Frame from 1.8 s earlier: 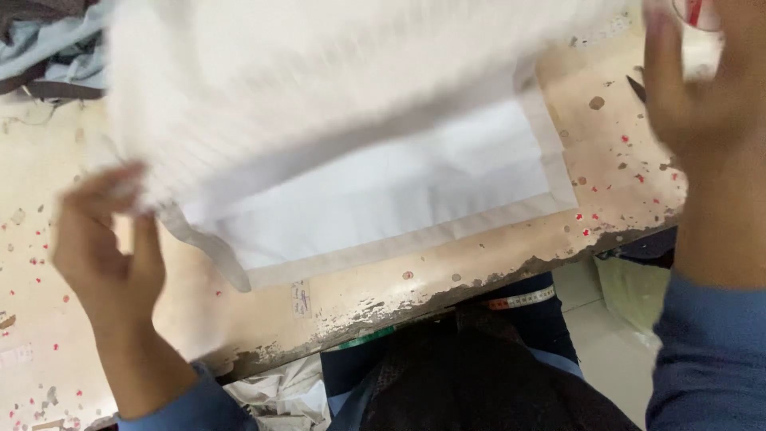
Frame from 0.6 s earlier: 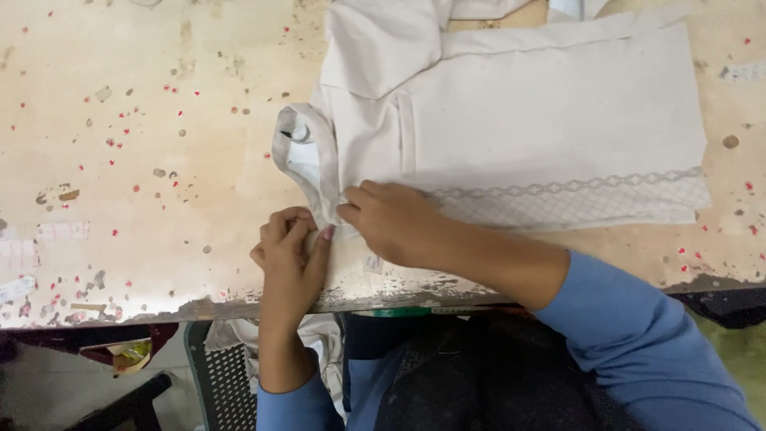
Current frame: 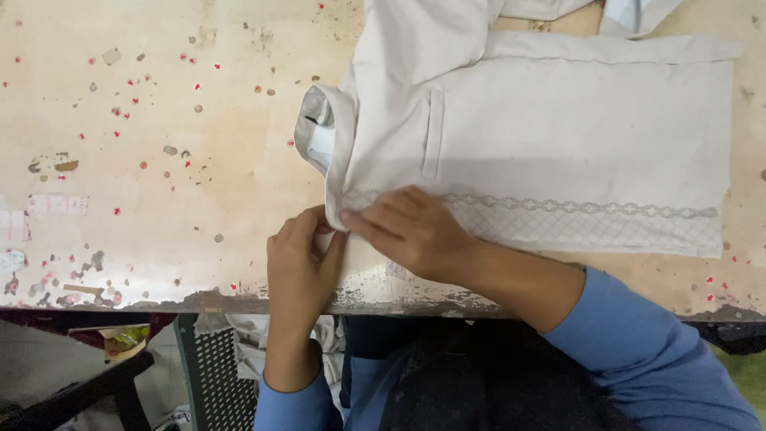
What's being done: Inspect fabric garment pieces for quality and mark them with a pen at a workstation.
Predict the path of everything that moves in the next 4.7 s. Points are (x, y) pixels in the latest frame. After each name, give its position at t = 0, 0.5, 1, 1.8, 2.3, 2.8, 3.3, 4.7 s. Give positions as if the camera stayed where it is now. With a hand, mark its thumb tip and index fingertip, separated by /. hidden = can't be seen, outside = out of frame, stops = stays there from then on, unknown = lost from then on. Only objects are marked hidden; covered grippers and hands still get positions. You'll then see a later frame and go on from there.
beige shirt with embroidered trim: (515, 144) (509, 146) (510, 150) (518, 145) (527, 145) (535, 149) (539, 148) (571, 144)
left hand: (346, 228)/(336, 216) (330, 231)/(314, 207) (334, 218)/(310, 205) (344, 216)/(347, 205) (341, 219)/(346, 217) (374, 195)/(369, 208) (379, 191)/(364, 209) (369, 235)/(380, 206)
right hand: (358, 227)/(351, 221) (362, 240)/(357, 234) (364, 235)/(356, 229) (376, 244)/(369, 241) (485, 257)/(462, 233) (545, 257)/(533, 246) (723, 270)/(720, 221) outside/(765, 213)

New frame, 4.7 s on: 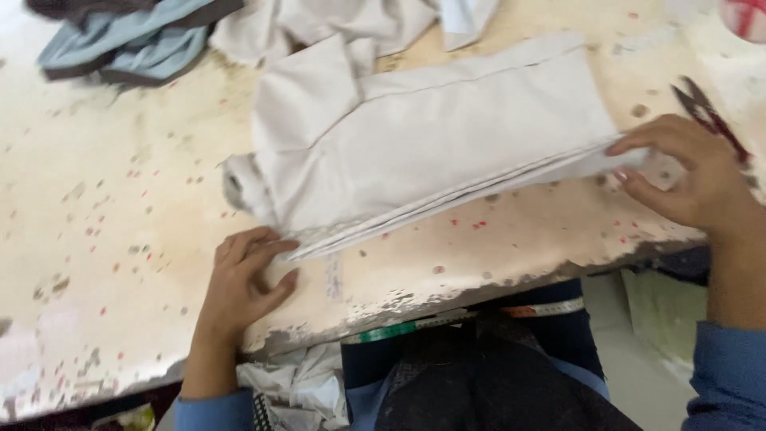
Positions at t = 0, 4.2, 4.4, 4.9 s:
beige shirt with embroidered trim: (425, 150) (426, 146) (404, 146) (455, 191)
left hand: (295, 274)/(295, 247) (196, 182)/(212, 198) (206, 159)/(211, 153) (262, 321)/(283, 306)
right hand: (623, 167)/(614, 153) (644, 36)/(656, 31) (627, 26)/(629, 19) (745, 160)/(720, 158)

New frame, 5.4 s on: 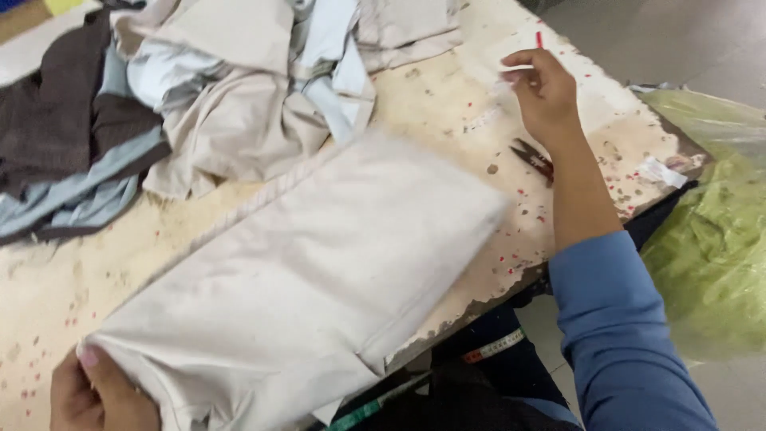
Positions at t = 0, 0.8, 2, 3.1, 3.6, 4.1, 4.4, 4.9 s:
beige shirt with embroidered trim: (305, 281) (280, 270) (250, 285) stops
masking tape roll with red core: (544, 90) (544, 90) (375, 291) (381, 341) (383, 347) (383, 365) (382, 371) (370, 339)
red pen: (540, 46) (498, 111) (489, 124) stops
left hand: (86, 349)/(103, 343) (240, 321)/(232, 298) (362, 331)/(368, 314) (341, 336)/(372, 334) (342, 335)/(366, 350) (347, 337)/(365, 361) (352, 336)/(366, 360) (402, 356)/(361, 301)
right hand: (523, 79)/(508, 65) (513, 126)/(501, 130) (403, 267)/(376, 265) (385, 356)/(379, 323) (400, 355)/(389, 324) (402, 351)/(407, 348) (393, 356)/(381, 350) (405, 312)/(400, 319)

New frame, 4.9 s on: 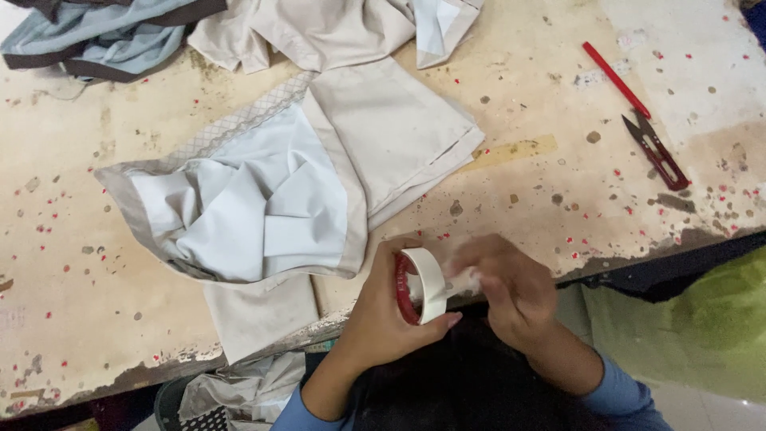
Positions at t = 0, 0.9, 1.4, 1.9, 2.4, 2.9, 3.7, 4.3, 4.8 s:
masking tape roll with red core: (420, 286) (412, 270) (479, 322) (551, 175) (577, 173) stops
red pen: (616, 80) (616, 80) (616, 80) (616, 80) (616, 80) (616, 80) (610, 67) (495, 81) (411, 123)
short strip of masking tape: (462, 281) (468, 281) (553, 189) (547, 206) (409, 155) (397, 164) (390, 162) (376, 151) (376, 151)
left hand: (455, 316)/(423, 244) (445, 290)/(413, 233) (497, 330)/(467, 278) (453, 258)/(413, 179) (424, 302)/(415, 208) (420, 311)/(413, 220) (394, 180)/(392, 155) (377, 196)/(383, 166) (369, 209)/(374, 194)
right hand: (486, 275)/(471, 278) (429, 286)/(428, 274) (499, 196)/(505, 195) (544, 216)/(542, 198) (386, 185)/(380, 139) (380, 149)/(407, 129) (627, 93)/(637, 67) (449, 99)/(457, 82) (370, 156)/(394, 164)

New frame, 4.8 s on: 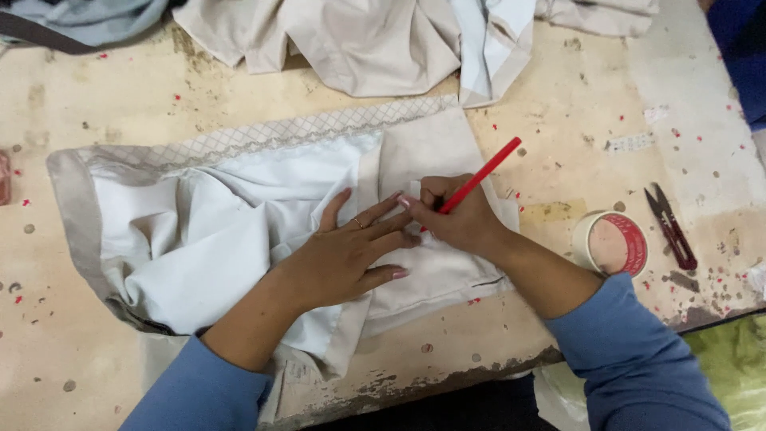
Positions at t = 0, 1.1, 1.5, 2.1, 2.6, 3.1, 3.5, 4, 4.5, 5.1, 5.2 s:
red pen: (473, 182) (461, 191) (471, 192) (457, 196) (457, 200) (457, 204) (463, 188) (458, 188) (456, 192) (459, 182) (458, 185)
right hand: (406, 204)/(432, 216) (405, 213)/(432, 232) (412, 207)/(438, 225) (403, 216)/(430, 232) (401, 214)/(430, 229) (403, 216)/(430, 231) (405, 204)/(434, 221) (401, 208)/(426, 223) stops

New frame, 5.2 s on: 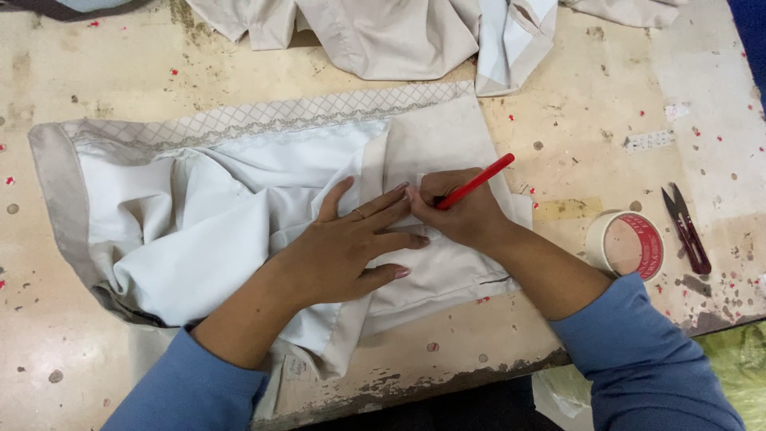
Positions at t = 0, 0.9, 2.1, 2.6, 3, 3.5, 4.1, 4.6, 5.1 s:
red pen: (475, 182) (474, 183) (505, 174) (476, 192) (474, 195) (473, 196) (478, 195) (473, 205) (482, 195)
right hand: (408, 197)/(435, 215) (414, 191)/(440, 211) (424, 193)/(445, 211) (411, 215)/(439, 229) (412, 213)/(441, 229) (411, 215)/(442, 230) (416, 202)/(448, 223) (413, 204)/(446, 225) (418, 217)/(454, 233)

